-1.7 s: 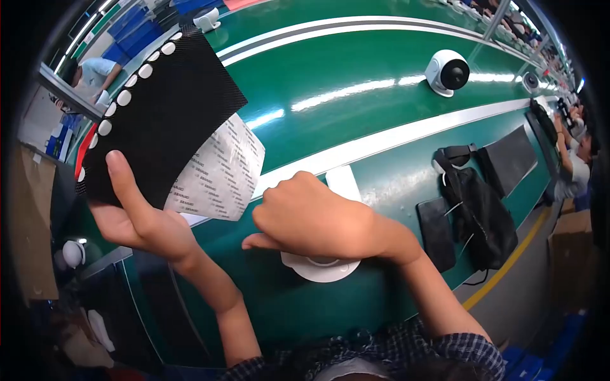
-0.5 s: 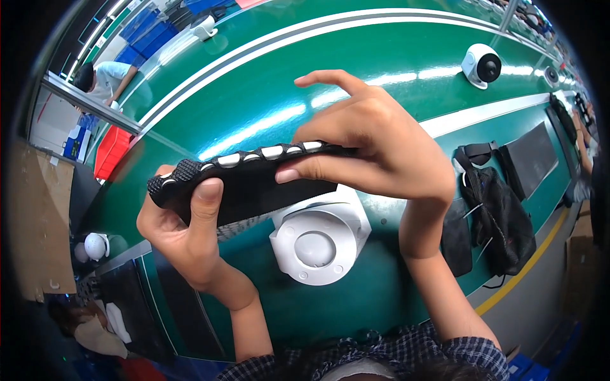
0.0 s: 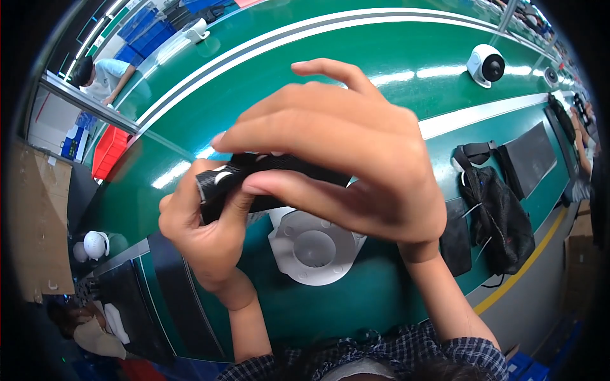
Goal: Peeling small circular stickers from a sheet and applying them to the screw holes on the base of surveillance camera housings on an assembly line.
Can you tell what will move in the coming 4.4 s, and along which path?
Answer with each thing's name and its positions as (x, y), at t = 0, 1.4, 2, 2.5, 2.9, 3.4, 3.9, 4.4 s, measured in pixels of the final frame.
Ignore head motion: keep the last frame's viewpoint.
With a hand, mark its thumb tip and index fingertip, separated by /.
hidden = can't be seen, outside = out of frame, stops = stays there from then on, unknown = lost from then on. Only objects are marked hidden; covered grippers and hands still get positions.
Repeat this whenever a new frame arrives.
black sticker sheet with white backing: (250, 176) (238, 171) (237, 167) (241, 170) (238, 160) (168, 162) (155, 167) (155, 165)
small black round sticker: hidden hidden hidden (190, 51) (209, 26) (226, 162) (240, 217) (244, 224)
left hand: (255, 170)/(228, 170) (241, 163)/(227, 155) (209, 140)/(195, 136) (214, 146)/(193, 136) (211, 143)/(185, 134) (107, 162)/(104, 159) (100, 171)/(96, 168) (100, 166)/(94, 162)
right hand: (265, 184)/(245, 151) (259, 156)/(245, 115) (259, 162)/(241, 127) (245, 130)/(198, 44) (275, 110)/outside (302, 219)/(236, 183) (298, 228)/(244, 214) (300, 234)/(242, 223)

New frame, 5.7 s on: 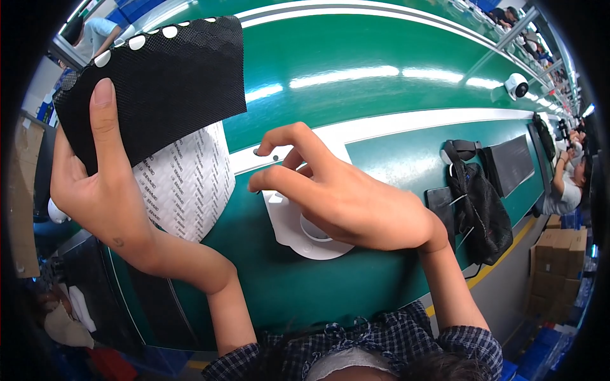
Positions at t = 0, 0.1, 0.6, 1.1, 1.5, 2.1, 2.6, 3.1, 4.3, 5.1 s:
black sticker sheet with white backing: (167, 105) (166, 105) (152, 114) (149, 116) (153, 113) (171, 109) (184, 106) (156, 114) (169, 108) (177, 106)
small black round sticker: hidden hidden hidden hidden hidden hidden (340, 171) (345, 179) (354, 174) (354, 174)
left hand: (111, 87)/(101, 87) (111, 86)/(97, 87) (95, 101)/(88, 97) (89, 106)/(83, 102) (88, 104)/(83, 98) (108, 94)/(98, 91) (123, 88)/(112, 83) (93, 114)/(87, 112) (112, 109)/(92, 110) (122, 96)/(116, 103)
right hand: (307, 209)/(261, 186) (308, 217)/(263, 191) (289, 273)/(266, 243) (364, 204)/(330, 173) (356, 190)/(323, 170) (358, 197)/(330, 161) (347, 192)/(342, 167) (340, 211)/(342, 190) (372, 228)/(368, 205) (371, 231)/(368, 216)

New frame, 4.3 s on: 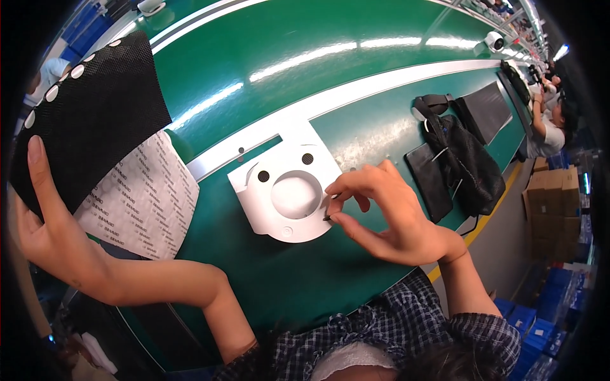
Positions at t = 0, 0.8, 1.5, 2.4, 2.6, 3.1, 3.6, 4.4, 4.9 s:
black sticker sheet with white backing: (103, 133) (108, 129) (112, 128) (115, 128) (119, 127) (120, 129) (122, 128) (125, 127) (128, 128)
left hand: (47, 149)/(34, 156) (52, 133)/(52, 142) (53, 134)/(48, 128) (55, 130)/(48, 124) (59, 129)/(49, 125) (58, 127)/(56, 121) (63, 122)/(60, 117) (70, 122)/(61, 117) (72, 120)/(67, 114)
right hand: (348, 214)/(336, 190) (347, 218)/(339, 203) (344, 234)/(327, 219) (318, 222)/(314, 210) (320, 231)/(313, 224) (326, 231)/(313, 218) (321, 226)/(310, 216) (305, 227)/(301, 218) (301, 230)/(300, 227)

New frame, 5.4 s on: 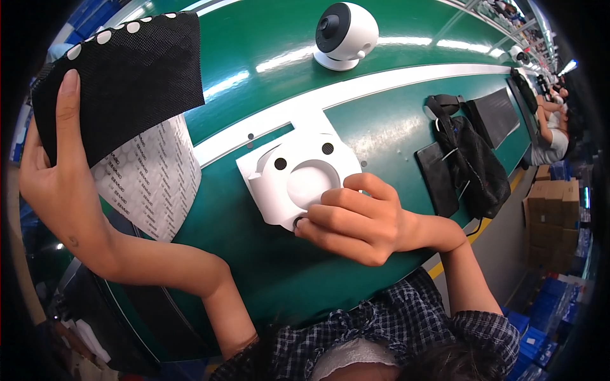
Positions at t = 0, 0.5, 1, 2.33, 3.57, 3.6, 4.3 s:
black sticker sheet with white backing: (132, 102) (131, 100) (133, 98) (132, 93) (109, 123) stops
white round surveillance camera: (307, 184) (307, 184) (307, 184) (307, 184) (309, 186) (310, 186) (401, 65)
small black round sticker: (280, 164) (280, 164) (280, 164) (280, 164) (286, 164) (288, 165) (376, 37)
small black round sticker: (327, 149) (327, 149) (327, 149) (327, 149) (331, 150) (332, 151) (409, 45)
small black round sticker: hidden hidden hidden (340, 205) (344, 208) (344, 209) (406, 86)
small black round sticker: (298, 223) (298, 224) (298, 223) (293, 222) (304, 220) (306, 220) (370, 77)
left hand: (74, 85)/(69, 77) (76, 83)/(69, 81) (76, 83)/(71, 79) (78, 71)/(71, 67) (55, 122)/(50, 120) (55, 125)/(50, 124) (52, 132)/(55, 124)
right hand: (318, 222)/(320, 220) (320, 224)/(320, 222) (319, 224)/(320, 220) (335, 228)/(317, 223) (340, 207)/(333, 192) (341, 207)/(333, 191) (411, 84)/(393, 68)

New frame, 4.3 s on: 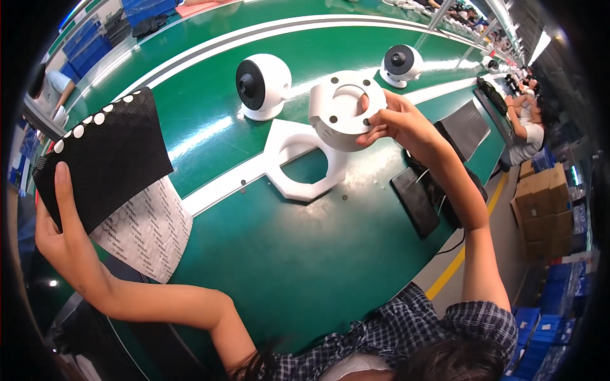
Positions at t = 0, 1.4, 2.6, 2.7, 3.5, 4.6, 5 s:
black sticker sheet with white backing: (112, 171) (130, 167) (135, 162) (137, 162) (138, 164) (151, 159) (155, 157)
white round surveillance camera: (347, 110) (370, 67) (409, 45) stops
white round surveillance camera: (263, 85) (263, 85) (263, 85) (263, 85) (352, 67) (318, 68) (313, 57)
left hand: (63, 171)/(63, 163) (80, 160)/(83, 151) (90, 149)/(86, 138) (92, 151)/(88, 141) (95, 148)/(95, 140) (118, 138)/(114, 133) (128, 136)/(126, 135)
right hand: (371, 119)/(355, 106) (358, 104)/(357, 97) (364, 99)/(371, 103) (335, 111)/(342, 114) (344, 77)/(378, 65) (338, 60)/(333, 48) (301, 54)/(309, 39)

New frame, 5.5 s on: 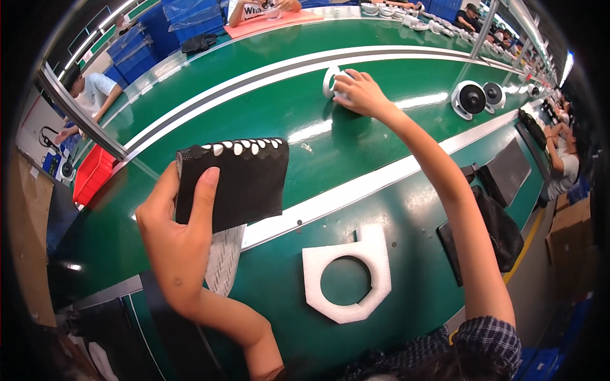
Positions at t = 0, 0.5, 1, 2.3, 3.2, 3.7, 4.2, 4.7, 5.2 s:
black sticker sheet with white backing: (235, 189) (244, 189) (242, 189) (213, 198) (218, 188) (247, 204) (305, 221) (296, 182) (302, 189)
white round surveillance camera: (345, 90) (363, 88) (374, 87) (360, 278) (328, 257) (336, 259) stops
left hand: (212, 168)/(204, 162) (224, 170)/(213, 164) (223, 176)/(212, 166) (174, 187)/(166, 167) (174, 176)/(169, 162) (198, 209)/(179, 174) (286, 245)/(250, 179) (242, 169)/(220, 186) (250, 182)/(223, 198)
right hand: (337, 100)/(337, 88) (351, 97)/(352, 71) (355, 100)/(355, 77) (374, 234)/(378, 261) (328, 233)/(328, 243) (285, 195)/(285, 127) (351, 218)/(340, 198) (343, 196)/(322, 139) (350, 169)/(345, 168)

